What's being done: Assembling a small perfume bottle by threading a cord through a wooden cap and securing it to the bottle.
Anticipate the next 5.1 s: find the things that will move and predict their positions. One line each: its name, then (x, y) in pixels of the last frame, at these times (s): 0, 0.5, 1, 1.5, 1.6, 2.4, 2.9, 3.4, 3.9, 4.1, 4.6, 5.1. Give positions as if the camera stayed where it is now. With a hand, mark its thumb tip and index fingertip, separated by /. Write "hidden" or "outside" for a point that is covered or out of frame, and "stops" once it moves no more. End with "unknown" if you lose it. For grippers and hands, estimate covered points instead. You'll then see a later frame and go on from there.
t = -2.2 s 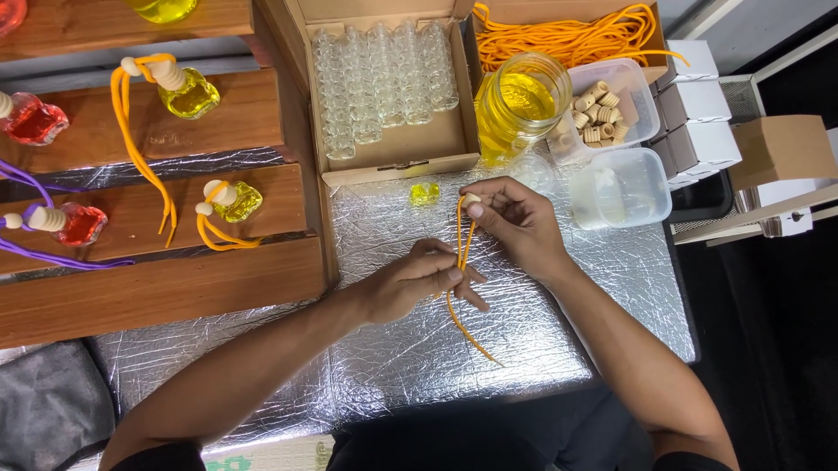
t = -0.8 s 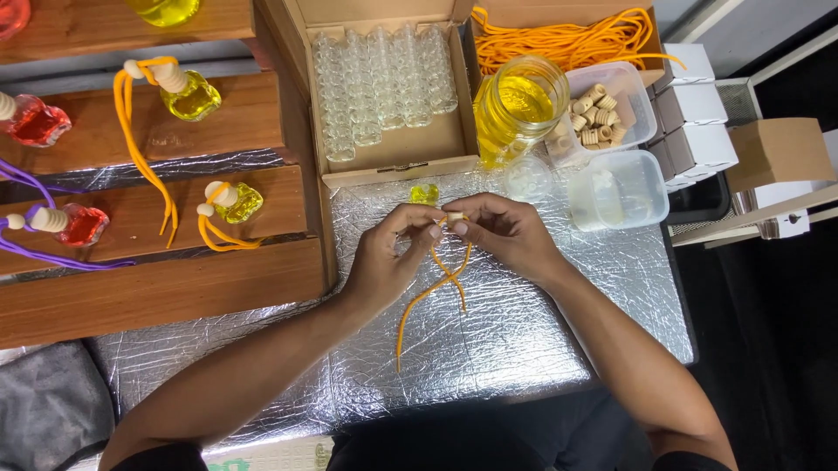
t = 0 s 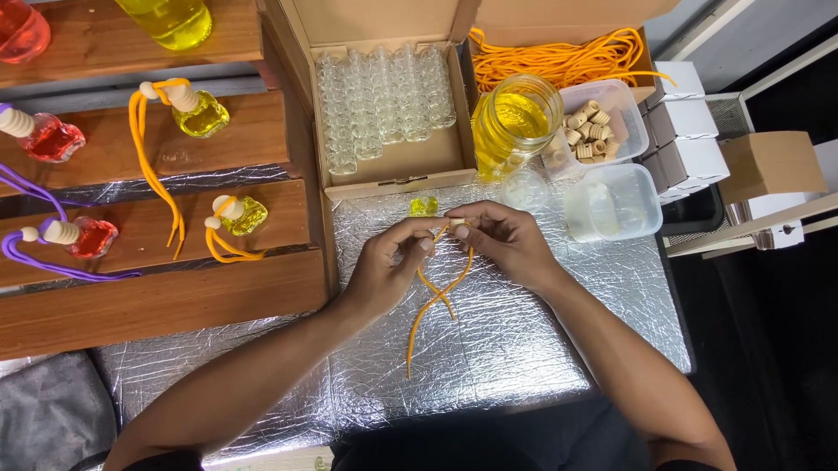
ribbed wooden cap: (457, 225) (458, 223) (459, 222) (460, 221) (460, 221) (460, 232) (451, 272) (462, 233) (463, 231) (462, 233) (451, 243) (452, 240)
orange cord: (441, 290) (441, 292) (444, 293) (445, 294) (445, 295) (455, 301) (464, 317) (451, 288) (469, 294) (459, 294) (461, 304) (462, 303)
left hand: (424, 242)/(444, 228) (423, 241)/(445, 225) (426, 244)/(447, 224) (428, 247)/(447, 222) (428, 247)/(447, 222) (428, 249)/(443, 227) (444, 266)/(443, 259) (456, 283)/(453, 275) (458, 351)/(451, 351) (439, 284)/(438, 304) (435, 250)/(436, 233) (432, 251)/(443, 239)
right hand: (459, 233)/(449, 214) (459, 231)/(451, 213) (460, 229)/(453, 211) (459, 228)/(453, 210) (460, 228)/(453, 210) (457, 238)/(448, 220) (454, 283)/(441, 267) (465, 239)/(454, 219) (465, 237)/(456, 217) (463, 239)/(455, 219) (451, 248)/(439, 228) (452, 246)/(439, 228)

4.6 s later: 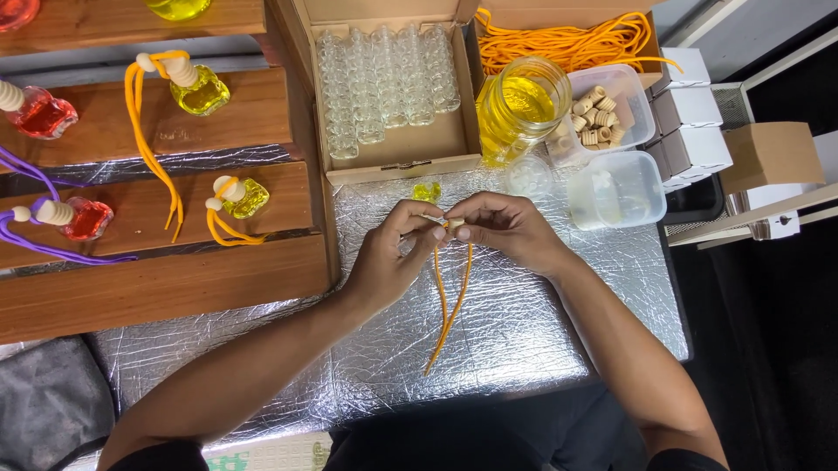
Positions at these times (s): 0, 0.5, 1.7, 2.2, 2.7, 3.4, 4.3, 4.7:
ribbed wooden cap: (454, 226) (455, 224) (456, 223) (457, 242) (454, 231) (469, 204) stops
orange cord: (463, 288) (464, 287) (466, 288) (463, 292) (436, 287) (442, 269) (469, 278) (469, 279)
left hand: (438, 233)/(439, 216) (435, 235)/(446, 223) (432, 239)/(446, 220) (435, 226)/(447, 214) (451, 240)/(466, 226) (455, 253)/(465, 273) (464, 347)/(458, 359) (465, 347)/(456, 357)
right hand: (454, 232)/(442, 211) (455, 230)/(442, 212) (457, 228)/(445, 211) (454, 253)/(445, 231) (455, 237)/(445, 222) (475, 202)/(460, 191) stops

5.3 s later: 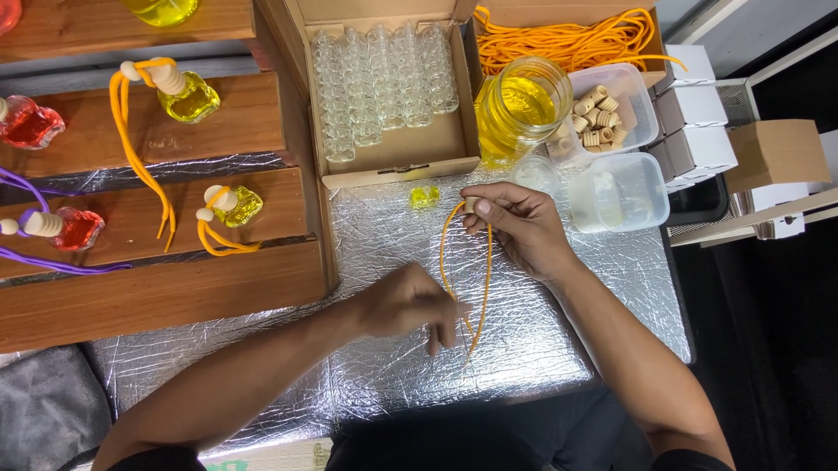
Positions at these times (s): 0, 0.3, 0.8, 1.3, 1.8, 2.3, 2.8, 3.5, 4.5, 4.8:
ribbed wooden cap: (471, 204) (457, 218) (452, 223) (451, 223) (453, 264) (460, 251) (467, 223) (473, 205) (450, 229) (450, 228)
orange cord: (487, 275) (488, 278) (489, 284) (489, 285) (493, 302) (450, 289) (467, 283) (475, 284) (499, 284) (498, 285)
left hand: (465, 308)/(451, 344) (420, 228)/(429, 244) (437, 232)/(442, 221) (430, 233)/(442, 218) (443, 258)/(456, 226) (459, 259)/(486, 227) (469, 292)/(470, 308) (466, 361)/(461, 368) (434, 232)/(441, 222) (432, 232)/(441, 221)
right hand: (477, 205)/(464, 191) (461, 219)/(450, 202) (455, 227)/(444, 209) (456, 228)/(445, 211) (457, 271)/(451, 251) (462, 259)/(464, 242) (469, 223)/(473, 215) (476, 201)/(476, 198) (453, 233)/(454, 220) (453, 234)/(453, 219)

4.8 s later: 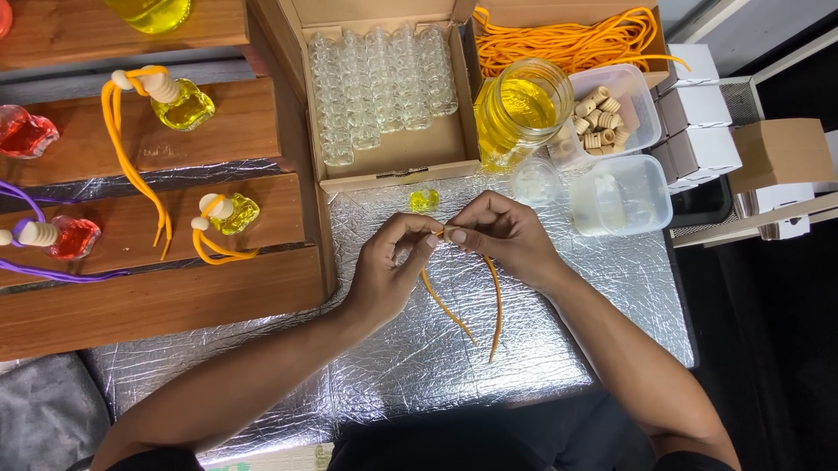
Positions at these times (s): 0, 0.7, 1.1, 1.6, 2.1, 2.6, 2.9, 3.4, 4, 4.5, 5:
ribbed wooden cap: (449, 233) (451, 231) (448, 260) (453, 245) (467, 214) (470, 211) (472, 210) (475, 208) (471, 211) (469, 210) (454, 237)
orange cord: (498, 290) (496, 289) (505, 302) (444, 283) (460, 273) (472, 282) (469, 287) (475, 288) (479, 299) (483, 295) (490, 298)
left hand: (431, 237)/(440, 226) (431, 238)/(442, 226) (442, 252)/(444, 243) (446, 249)/(441, 241) (459, 268)/(466, 265) (473, 328)/(482, 338) (460, 320)/(486, 337) (460, 340)/(484, 344) (476, 343)/(493, 347) (471, 383)/(499, 351) (448, 249)/(449, 231)
right hand: (452, 239)/(452, 224) (456, 236)/(456, 223) (450, 263)/(452, 248) (455, 254)/(456, 239) (470, 217)/(474, 206) (471, 211)/(475, 201) (473, 209)/(477, 201) (478, 206)/(481, 198) (472, 205)/(473, 198) (473, 206)/(472, 196) (457, 241)/(454, 217)

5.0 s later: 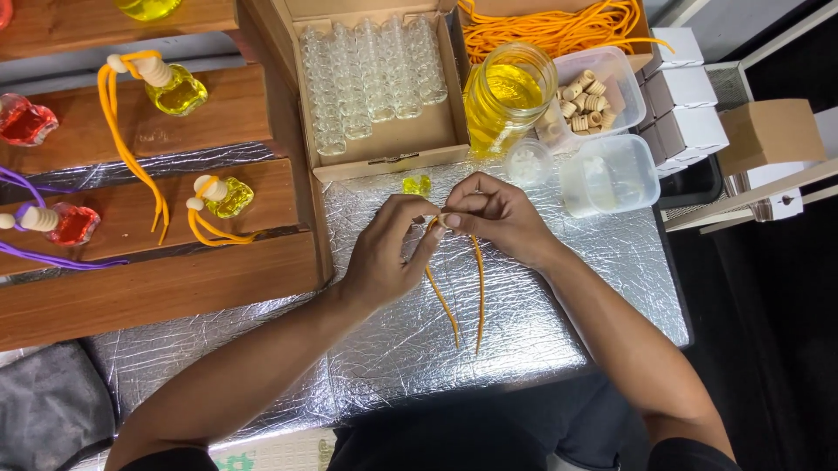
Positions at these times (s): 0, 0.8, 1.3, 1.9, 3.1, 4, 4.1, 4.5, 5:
ribbed wooden cap: (444, 220) (445, 217) (447, 215) (440, 232) (462, 195) stops
orange cord: (481, 277) (480, 275) (480, 274) (476, 281) (451, 256) (466, 281) stops
left hand: (438, 230)/(438, 213) (428, 221)/(435, 213) (427, 221)/(435, 212) (419, 220)/(439, 192) (455, 261)/(466, 256) (445, 338)/(481, 350) (453, 339)/(483, 351) (460, 349)/(489, 367) (462, 356)/(481, 361)
right hand: (447, 223)/(444, 200) (449, 219)/(451, 205) (451, 219)/(452, 205) (445, 236)/(440, 219) (465, 193)/(461, 179) stops

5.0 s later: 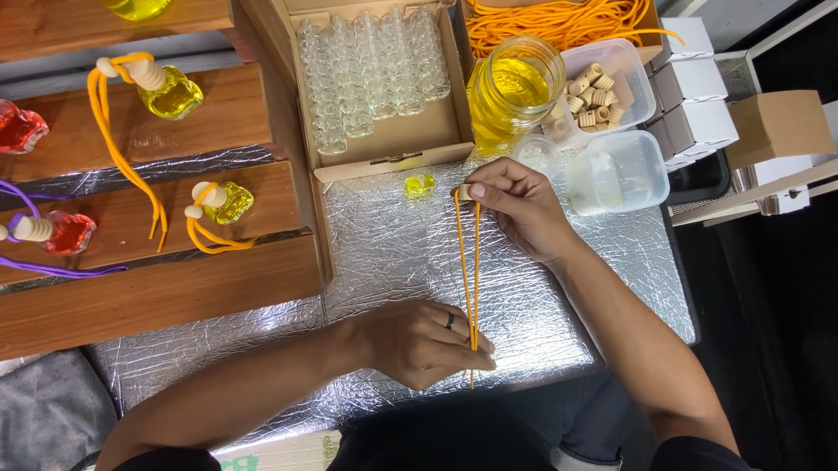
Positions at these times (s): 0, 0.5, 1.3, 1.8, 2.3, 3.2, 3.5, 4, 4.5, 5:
ribbed wooden cap: (466, 192) (467, 191) (463, 194) (461, 198) (457, 195) (454, 207) stops
orange cord: (475, 281) (477, 252) (478, 256) (481, 234) stops
small glass bottle of yellow perfume: (419, 184) (419, 184) (467, 234) (452, 219) (445, 218) stops
left hand: (468, 358)/(488, 364) (409, 229)/(428, 222) (444, 283)/(473, 247) (451, 252)/(459, 238) (448, 237)/(431, 199) (434, 219)/(448, 212) (424, 214)/(441, 210) (447, 236)/(440, 209) (418, 215)/(426, 202) (425, 218)/(449, 210)
right hand: (474, 195)/(471, 182) (473, 186)/(468, 176) (467, 194)/(463, 181) (463, 198)/(459, 182) (457, 202)/(458, 180) (458, 211)/(452, 193) (455, 209)/(452, 188) (454, 209)/(456, 186) (450, 209)/(451, 188) (458, 209)/(454, 191)

